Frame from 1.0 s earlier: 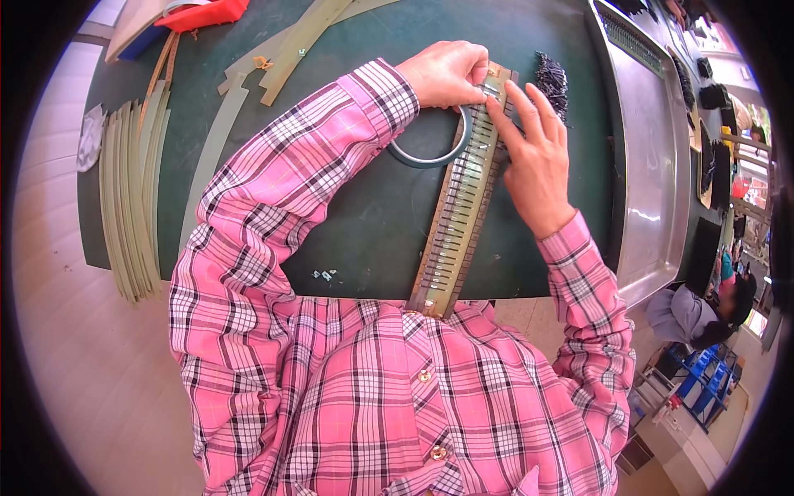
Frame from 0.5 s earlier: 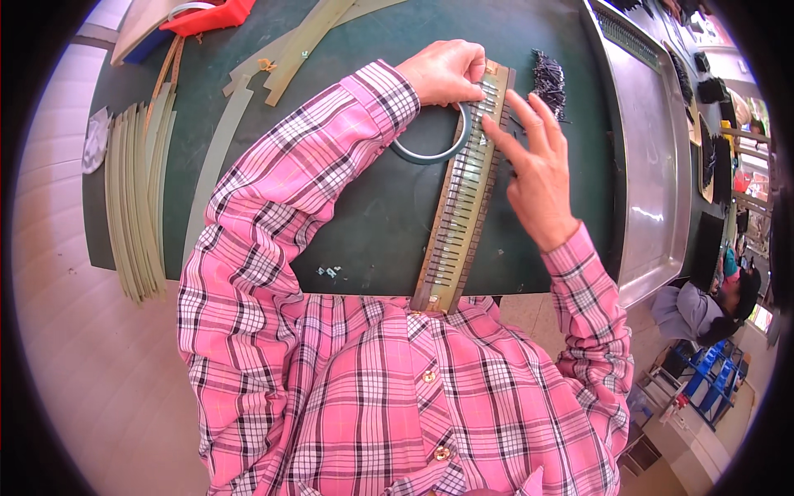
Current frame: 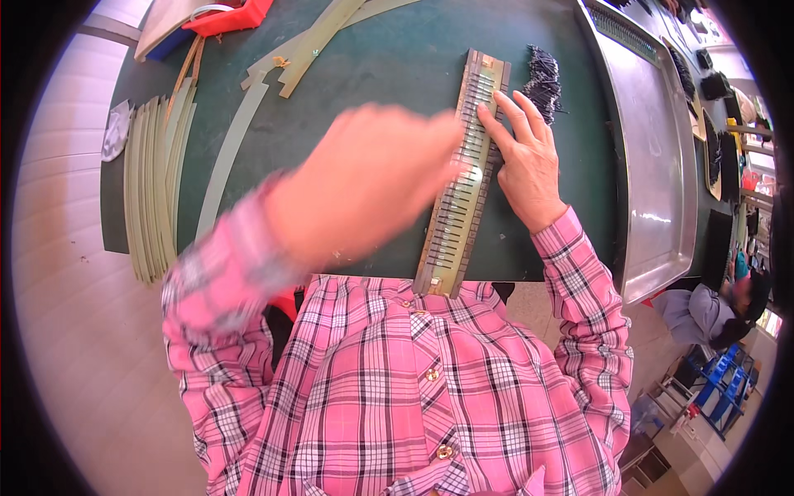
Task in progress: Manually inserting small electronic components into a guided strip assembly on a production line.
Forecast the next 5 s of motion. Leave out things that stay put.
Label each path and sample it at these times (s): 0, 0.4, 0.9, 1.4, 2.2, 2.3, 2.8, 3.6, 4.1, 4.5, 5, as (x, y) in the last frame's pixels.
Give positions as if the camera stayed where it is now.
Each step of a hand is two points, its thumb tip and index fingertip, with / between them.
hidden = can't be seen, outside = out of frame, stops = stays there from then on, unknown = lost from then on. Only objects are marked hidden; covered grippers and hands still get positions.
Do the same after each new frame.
green tape roll: (423, 239) (440, 434) (390, 382) (395, 358) (369, 394) (376, 392) (385, 379) (391, 360) (395, 353) (389, 347) (390, 345)
left hand: (447, 175)/(432, 157) (438, 484)/(468, 474) (396, 445)/(420, 430) (397, 412)/(418, 400) (374, 432)/(390, 427) (380, 430)/(396, 426) (389, 410)/(409, 406) (397, 387)/(413, 383) (395, 361)/(410, 365) (390, 353)/(403, 359) (389, 344)/(403, 354)
right hand: (505, 148)/(482, 109) (517, 181)/(490, 143) (493, 167)/(453, 128) (489, 191)/(447, 149) (456, 247)/(423, 216) (464, 249)/(429, 217) unknown

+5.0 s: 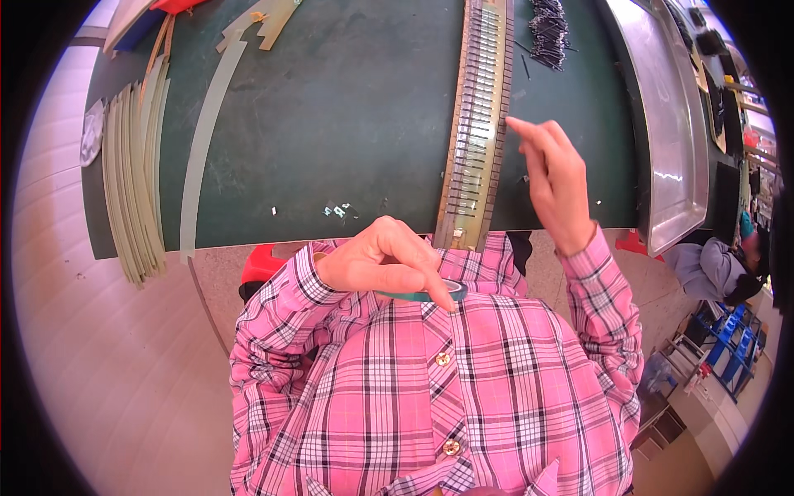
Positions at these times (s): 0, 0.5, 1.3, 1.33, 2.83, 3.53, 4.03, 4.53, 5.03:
green tape roll: (424, 289) (445, 282) (514, 245) (512, 245) (430, 270) (384, 269) (381, 271) (345, 274) (312, 110)
black thread snips: hidden hidden hidden hidden hidden (524, 164) (475, 217) (518, 190) (578, 196)
left hand: (423, 286)/(445, 302) (436, 287)/(465, 297) (509, 243)/(524, 259) (506, 242)/(522, 259) (444, 243)/(448, 233) (409, 222)/(421, 232) (411, 219)/(417, 234) (370, 232)/(382, 231) (327, 153)/(339, 140)
right hand: (522, 154)/(511, 112) (531, 186)/(491, 148) (554, 191)/(536, 159) (552, 191)/(535, 159) (517, 170)/(511, 134) (486, 171)/(502, 144) (458, 226)/(448, 206) (493, 201)/(491, 178) (470, 219)/(457, 178)

